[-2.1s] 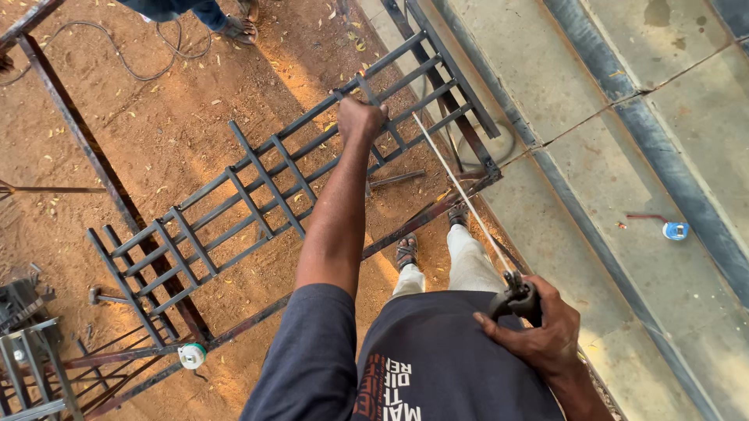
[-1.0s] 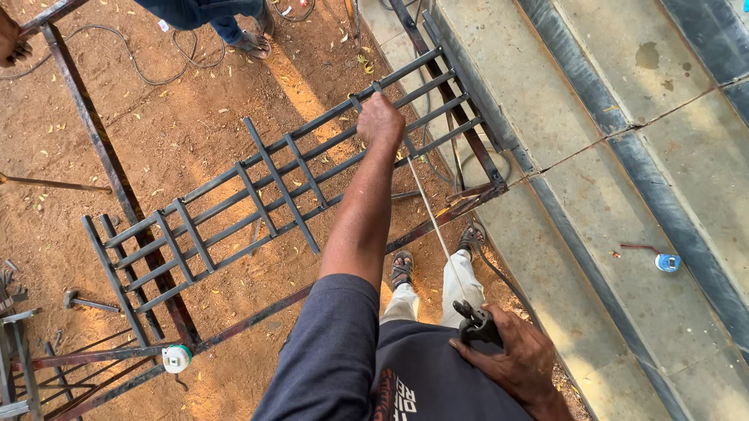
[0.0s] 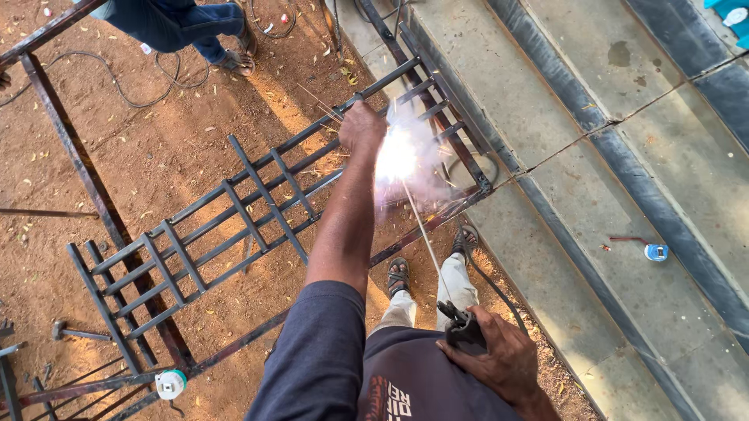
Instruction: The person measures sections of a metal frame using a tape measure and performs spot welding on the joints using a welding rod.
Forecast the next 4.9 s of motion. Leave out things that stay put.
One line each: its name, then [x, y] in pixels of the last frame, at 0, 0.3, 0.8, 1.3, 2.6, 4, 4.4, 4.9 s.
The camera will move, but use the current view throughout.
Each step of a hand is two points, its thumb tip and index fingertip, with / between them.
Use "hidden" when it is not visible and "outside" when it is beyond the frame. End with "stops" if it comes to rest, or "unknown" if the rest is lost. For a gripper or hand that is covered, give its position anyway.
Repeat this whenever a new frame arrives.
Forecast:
black electrode holder with welding rod: [463, 330] [462, 331] [464, 331] [535, 288] [494, 205] hidden hidden [483, 201]
white and green tape measure: [171, 384] [171, 384] [171, 384] [171, 384] [171, 384] [171, 384] [166, 386] [227, 343]
left hand: [373, 115]/[368, 122] [368, 105]/[368, 117] [366, 102]/[366, 110] [395, 352]/[421, 347] [380, 415]/outside outside outside outside
right hand: [443, 349]/[473, 305] [442, 349]/[473, 307] [442, 350]/[474, 303] [504, 287]/[533, 274] [469, 205]/[500, 203] [273, 319]/[267, 307] [153, 416]/[160, 370] [212, 372]/[210, 349]

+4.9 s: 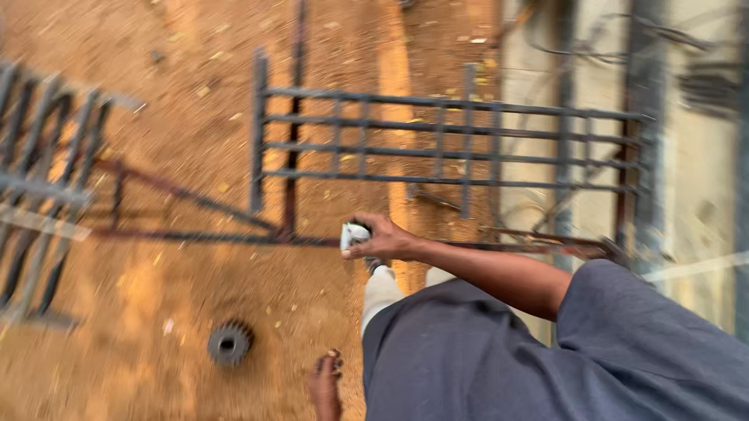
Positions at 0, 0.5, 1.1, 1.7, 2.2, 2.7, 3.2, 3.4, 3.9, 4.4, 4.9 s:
white and green tape measure: [355, 237] [397, 272] [572, 193] [726, 181] [709, 183] [717, 157] [702, 133] [703, 133] [711, 129] [668, 135] [540, 228]
left hand: [331, 344]/[335, 345] [383, 288]/[389, 287] [372, 289]/[378, 286] [468, 324]/[457, 332] [466, 274]/[458, 287] [462, 261]/[438, 262] [470, 260]/[454, 263] [467, 259]/[452, 259] [461, 257]/[439, 257] [460, 262]/[446, 265] [452, 286]/[436, 289]
right hand: [345, 256]/[344, 234] [403, 286]/[403, 269] [587, 212]/[574, 199] [716, 188]/[715, 180] [704, 184]/[701, 174] [710, 157]/[713, 153] [696, 133]/[698, 131] [696, 133]/[698, 129] [709, 124]/[715, 118] [675, 135]/[684, 111] [558, 236]/[544, 217]

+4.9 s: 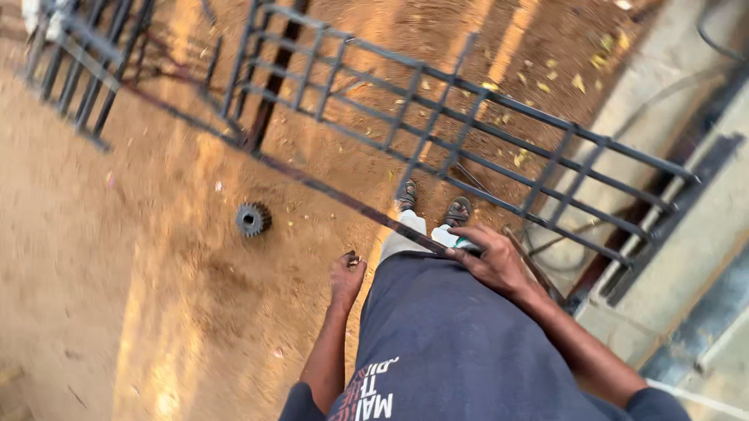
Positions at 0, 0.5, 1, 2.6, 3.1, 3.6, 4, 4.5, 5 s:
white and green tape measure: [465, 243] [430, 223] [272, 162] [243, 145] stops
left hand: [366, 254]/[357, 251] [335, 279]/[330, 277] [264, 241]/[265, 243] [278, 216]/[277, 215] [281, 224]/[281, 222] [285, 217]/[284, 215] stops
right hand: [453, 255]/[454, 232] [414, 223]/[413, 207] [249, 168]/[250, 148] unknown

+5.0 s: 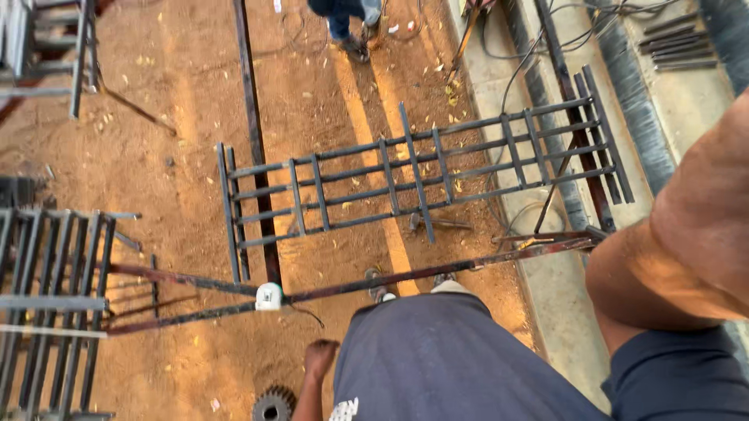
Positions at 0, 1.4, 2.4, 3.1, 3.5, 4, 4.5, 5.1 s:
black electrode holder with welding rod: [597, 235] [619, 247] [720, 263] [616, 243] [592, 244] [558, 240] [554, 239] [550, 239]
left hand: [344, 333]/[342, 337] [399, 316]/[385, 315] [421, 324]/[409, 324] [422, 336]/[410, 337] [418, 327]/[406, 328] [415, 326]/[404, 326] [411, 336]/[402, 334] [411, 331]/[401, 331]
right hand: [671, 154]/[681, 122] [620, 211]/[637, 236] [748, 259]/[748, 236] [586, 258]/[644, 219] [567, 260]/[626, 215] [539, 255]/[587, 211] [533, 256]/[581, 210] [532, 255]/[576, 212]

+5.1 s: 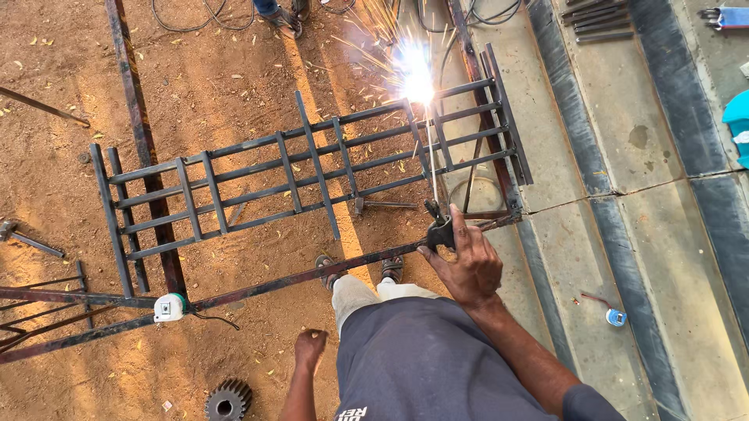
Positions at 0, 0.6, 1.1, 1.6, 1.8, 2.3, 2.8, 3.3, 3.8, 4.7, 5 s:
black electrode holder with welding rod: [441, 230] [439, 231] [435, 232] [422, 242] [419, 242] [416, 240] [415, 239] [416, 239] [428, 245] [543, 290] [553, 298]
left hand: [331, 325]/[324, 325] [329, 326]/[323, 327] [320, 325]/[312, 325] [319, 297]/[315, 293] [318, 296]/[313, 293] [317, 300]/[311, 299] [318, 347]/[313, 348] [314, 338]/[309, 336] [318, 304]/[312, 303] [342, 318]/[337, 321] [402, 293]/[400, 281]
right hand: [419, 250]/[455, 205] [417, 252]/[452, 206] [413, 252]/[449, 206] [402, 260]/[436, 215] [400, 261]/[433, 217] [398, 257]/[429, 213] [399, 257]/[429, 213] [398, 259]/[429, 213] [406, 263]/[439, 219] [509, 299]/[550, 267] [519, 302]/[570, 280]

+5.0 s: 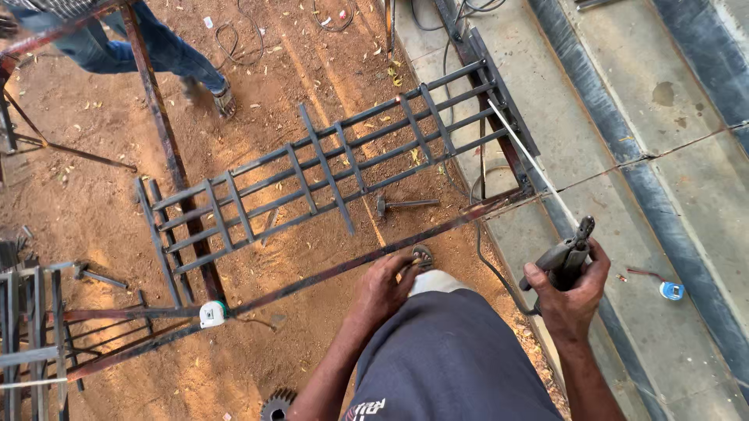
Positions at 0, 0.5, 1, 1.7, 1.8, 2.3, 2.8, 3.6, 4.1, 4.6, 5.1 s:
black electrode holder with welding rod: [564, 260] [568, 218] [572, 177] [564, 167] [563, 168] [564, 169] [561, 169] [588, 159] stops
left hand: [415, 273]/[412, 263] outside/[641, 396] outside outside outside outside outside [452, 359]/[444, 361] [451, 343]/[437, 347] [447, 336]/[440, 337] [445, 337]/[432, 334]
right hand: [530, 267]/[580, 240] [536, 236]/[575, 201] [547, 199]/[567, 156] [544, 187]/[556, 145] [544, 188]/[555, 146] [543, 193]/[553, 149] [542, 193]/[552, 148] [568, 179]/[578, 141] stops

